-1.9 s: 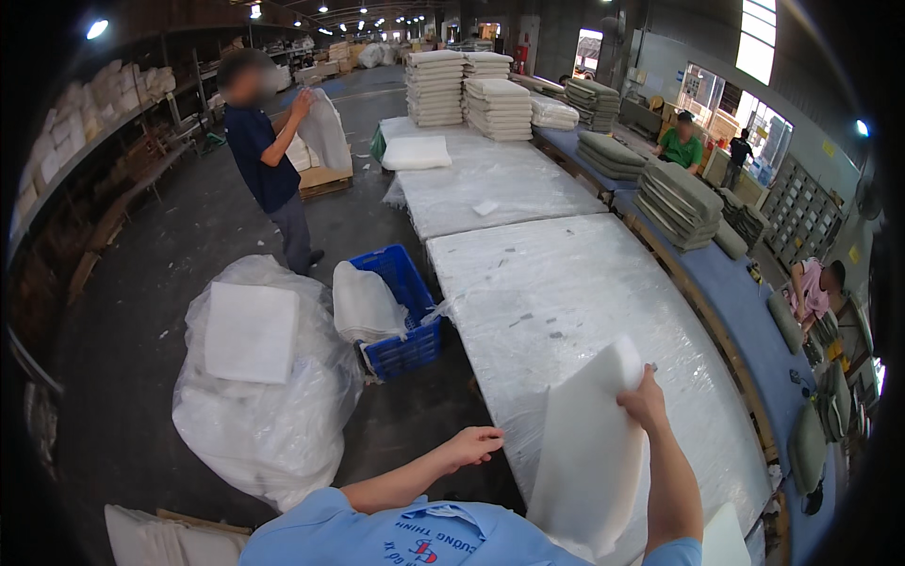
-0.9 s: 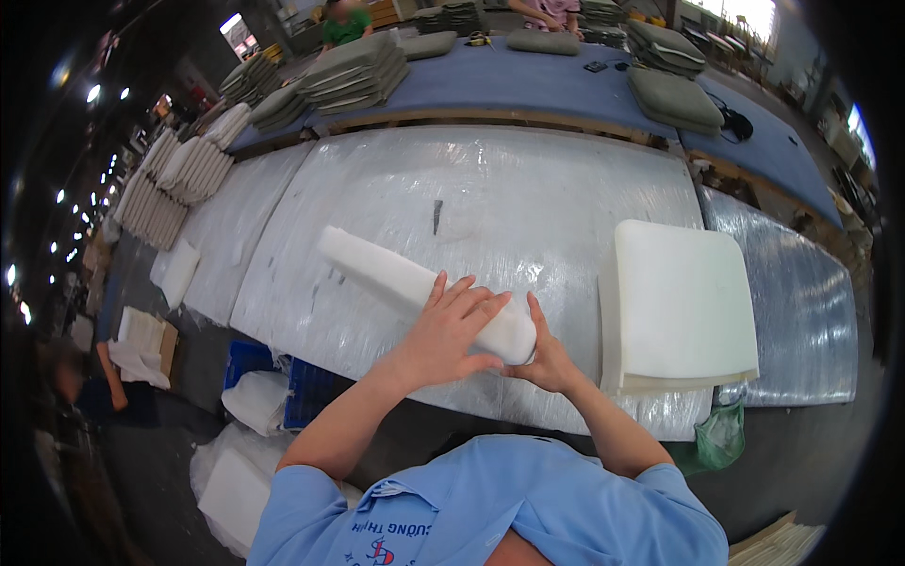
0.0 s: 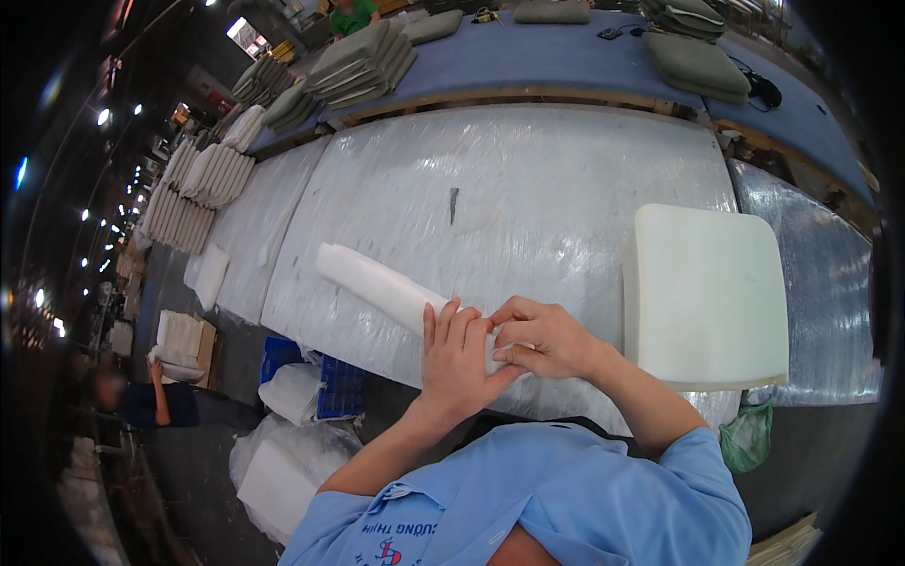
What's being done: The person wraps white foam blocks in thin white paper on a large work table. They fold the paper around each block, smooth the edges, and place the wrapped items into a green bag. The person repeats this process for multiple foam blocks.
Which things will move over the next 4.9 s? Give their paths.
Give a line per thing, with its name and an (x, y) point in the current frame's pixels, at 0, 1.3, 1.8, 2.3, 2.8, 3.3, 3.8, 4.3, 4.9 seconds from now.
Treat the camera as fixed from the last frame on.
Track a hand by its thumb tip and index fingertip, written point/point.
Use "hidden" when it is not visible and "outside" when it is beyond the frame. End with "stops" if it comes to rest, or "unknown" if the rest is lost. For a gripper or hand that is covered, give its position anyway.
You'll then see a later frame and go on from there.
white wrapped foam block: (414, 307) (423, 329) (423, 324) (425, 318) (408, 330) (416, 317) (414, 314) (415, 307) (408, 307)
left hand: (518, 365)/(489, 324) (498, 378)/(462, 336) (508, 385)/(464, 314) (513, 384)/(468, 311) (517, 358)/(483, 361) (498, 308)/(499, 313) (485, 333)/(496, 306) (396, 279)/(403, 270) (373, 296)/(381, 275)
right hand: (505, 354)/(510, 350) (493, 305)/(490, 310) (471, 356)/(476, 357) (466, 330)/(473, 332) (522, 312)/(533, 326) (548, 329)/(549, 332) (498, 364)/(509, 333) (490, 340)/(505, 321) (409, 318)/(420, 311)

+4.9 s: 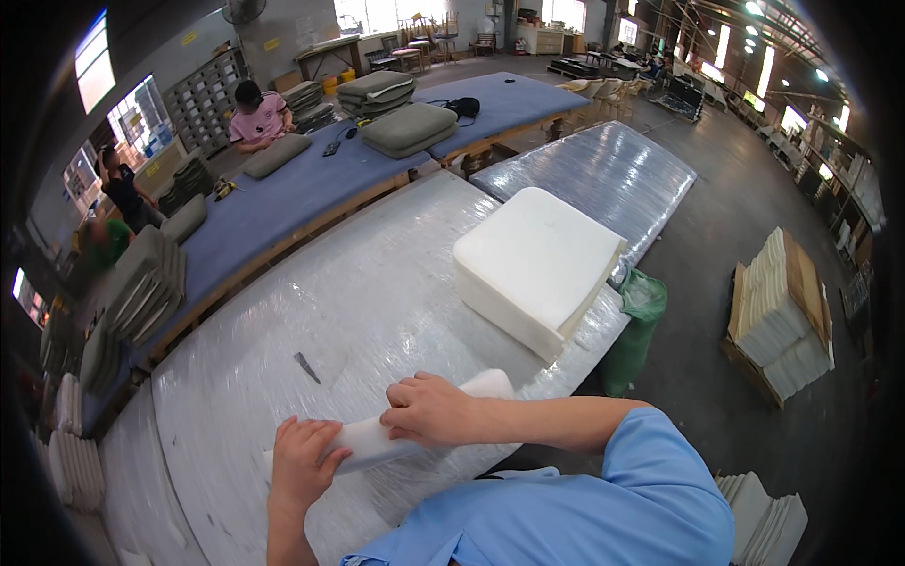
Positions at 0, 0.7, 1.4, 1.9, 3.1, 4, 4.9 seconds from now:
white wrapped foam block: (385, 432) (383, 436) (393, 440) (399, 445) (395, 443) (370, 448) (396, 445)
left hand: (348, 452)/(339, 429) (339, 444)/(332, 443) (314, 448)/(306, 444) (325, 454)/(328, 444) (310, 435)/(315, 439) (273, 424)/(284, 424) (320, 449)/(292, 423)
right hand: (394, 439)/(398, 424) (379, 439)/(389, 428) (353, 445)/(370, 430) (352, 439)/(376, 433) (326, 437)/(344, 434) (310, 444)/(327, 436) (324, 427)/(355, 429)

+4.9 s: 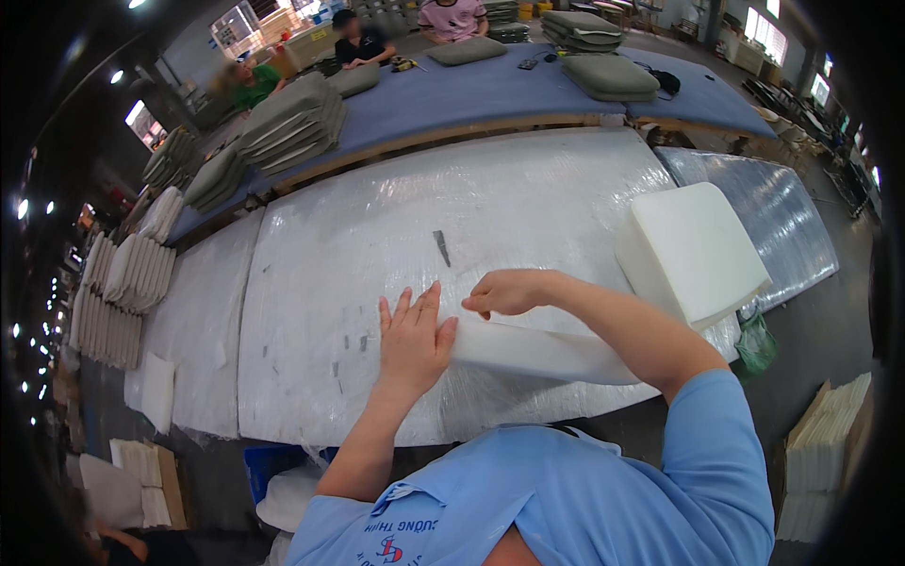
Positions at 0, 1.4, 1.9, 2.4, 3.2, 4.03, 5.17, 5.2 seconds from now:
white wrapped foam block: (526, 351) (510, 346) (520, 344) (527, 355) (552, 333) (552, 272) (470, 359) (467, 358)
left hand: (449, 321)/(432, 285) (572, 370)/(572, 317) (577, 354)/(560, 317) (569, 334)/(553, 342) (567, 300)/(551, 305) (489, 253)/(475, 212) (373, 383)/(360, 354) (377, 381)/(361, 351)
right hand: (462, 302)/(489, 319) (560, 327)/(559, 323) (586, 331)/(591, 327) (600, 344)/(607, 336) (618, 280)/(615, 283) (611, 367)/(614, 340) (509, 364)/(513, 324) (509, 367)/(514, 325)

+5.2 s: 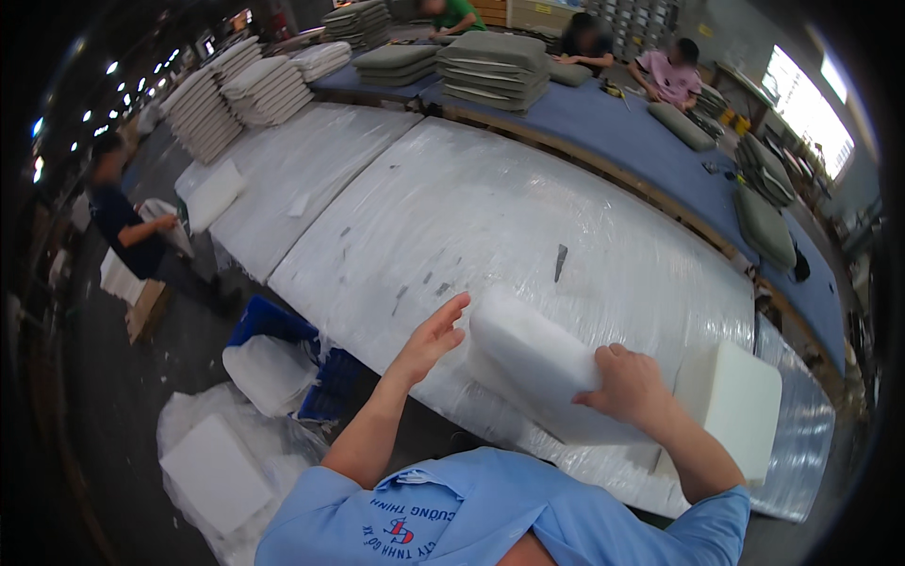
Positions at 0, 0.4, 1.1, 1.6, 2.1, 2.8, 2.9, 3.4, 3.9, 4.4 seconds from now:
white wrapped foam block: (552, 368) (561, 380) (537, 384) (540, 384) (540, 397) (534, 392) (535, 388) (539, 393) (538, 406) (519, 416)
left hand: (464, 332)/(463, 296) (493, 344)/(491, 290) (500, 373)/(509, 330) (509, 359)/(514, 331) (513, 365)/(503, 290) (508, 375)/(510, 292) (498, 376)/(505, 288) (486, 374)/(501, 285) (475, 394)/(486, 296) (463, 415)/(473, 316)
right hand: (579, 399)/(605, 370) (586, 374)/(602, 356) (488, 327)/(515, 328) (497, 326)/(519, 339) (507, 336)/(507, 355) (544, 325)/(538, 332) (540, 329)/(540, 335) (512, 348)/(522, 352) (513, 352)/(529, 373) (469, 370)/(481, 387)

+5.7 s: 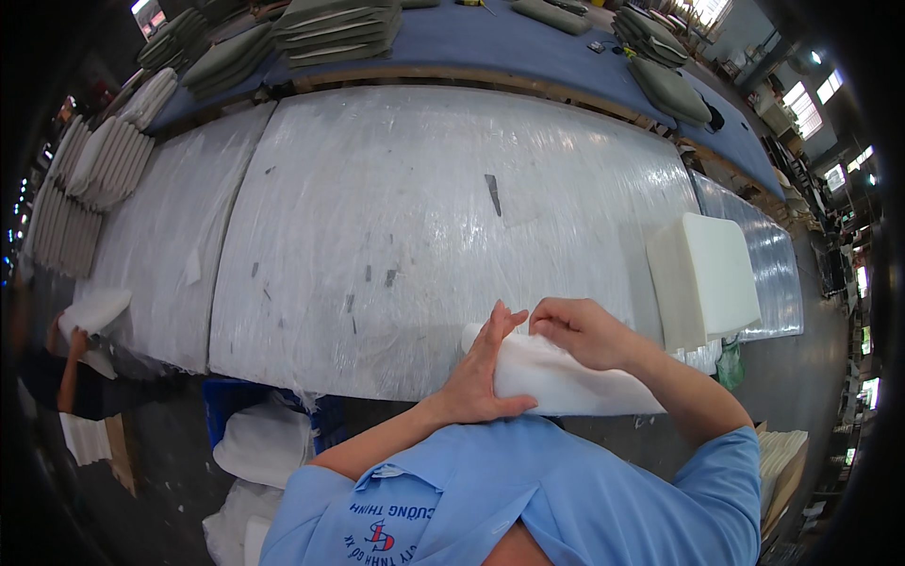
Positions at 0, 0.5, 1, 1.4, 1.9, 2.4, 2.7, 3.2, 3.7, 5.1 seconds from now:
white wrapped foam block: (568, 375) (565, 373) (557, 382) (563, 379) (572, 386) (592, 380) (590, 370) (589, 366) (595, 364) (605, 349)
left hand: (532, 405)/(500, 302) (515, 383)/(487, 294) (475, 399)/(463, 330) (499, 396)/(517, 355) (524, 383)/(542, 365) (542, 387)/(552, 368) (543, 348)/(549, 347) (565, 352)/(581, 326) (566, 366)/(576, 345) (565, 326)/(558, 319)
right hand: (537, 333)/(544, 334) (515, 354)/(536, 357) (535, 357)/(527, 348) (522, 382)/(510, 375) (562, 377)/(559, 374) (648, 295)/(645, 308) (645, 337)/(639, 331) (593, 371)/(599, 370) (597, 368)/(601, 361) (627, 309)/(624, 298)

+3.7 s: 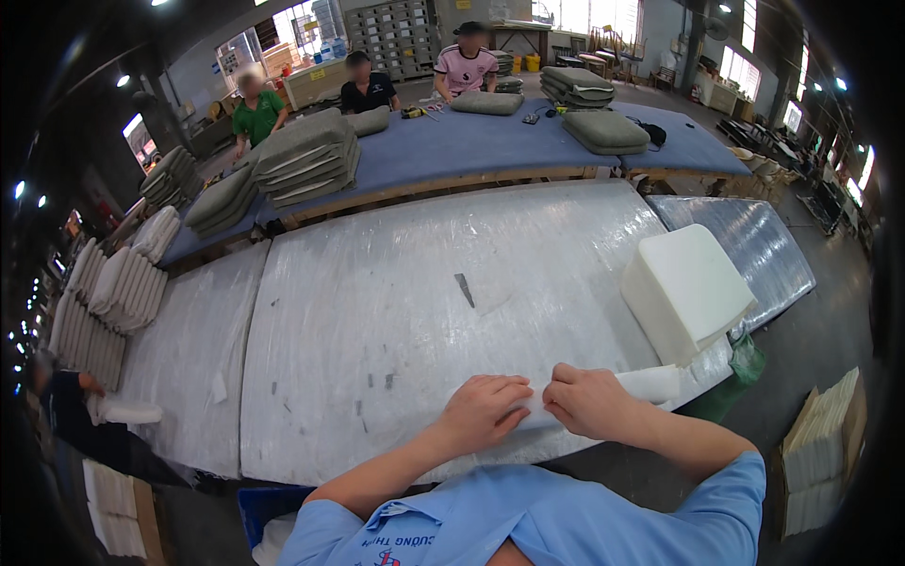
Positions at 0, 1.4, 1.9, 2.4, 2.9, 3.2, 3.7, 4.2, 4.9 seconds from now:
white wrapped foam block: (549, 405) (558, 390) (561, 385) (559, 385) (561, 384) (560, 384) (564, 379) (571, 371) (576, 358)
left hand: (523, 413)/(526, 394) (512, 381)/(505, 376) (509, 380)/(503, 376) (541, 371)/(522, 375) (539, 364)/(523, 377) (539, 364)/(522, 376) (584, 362)/(571, 355) (578, 349)/(563, 359) (601, 339)/(581, 353)
right hand: (552, 407)/(554, 401) (563, 349)/(561, 341) (561, 378)/(568, 371) (555, 368)/(559, 366) (592, 370)/(593, 365) (586, 377)/(587, 373) (590, 343)/(592, 339) (606, 349)/(609, 345) (633, 338)/(632, 338)

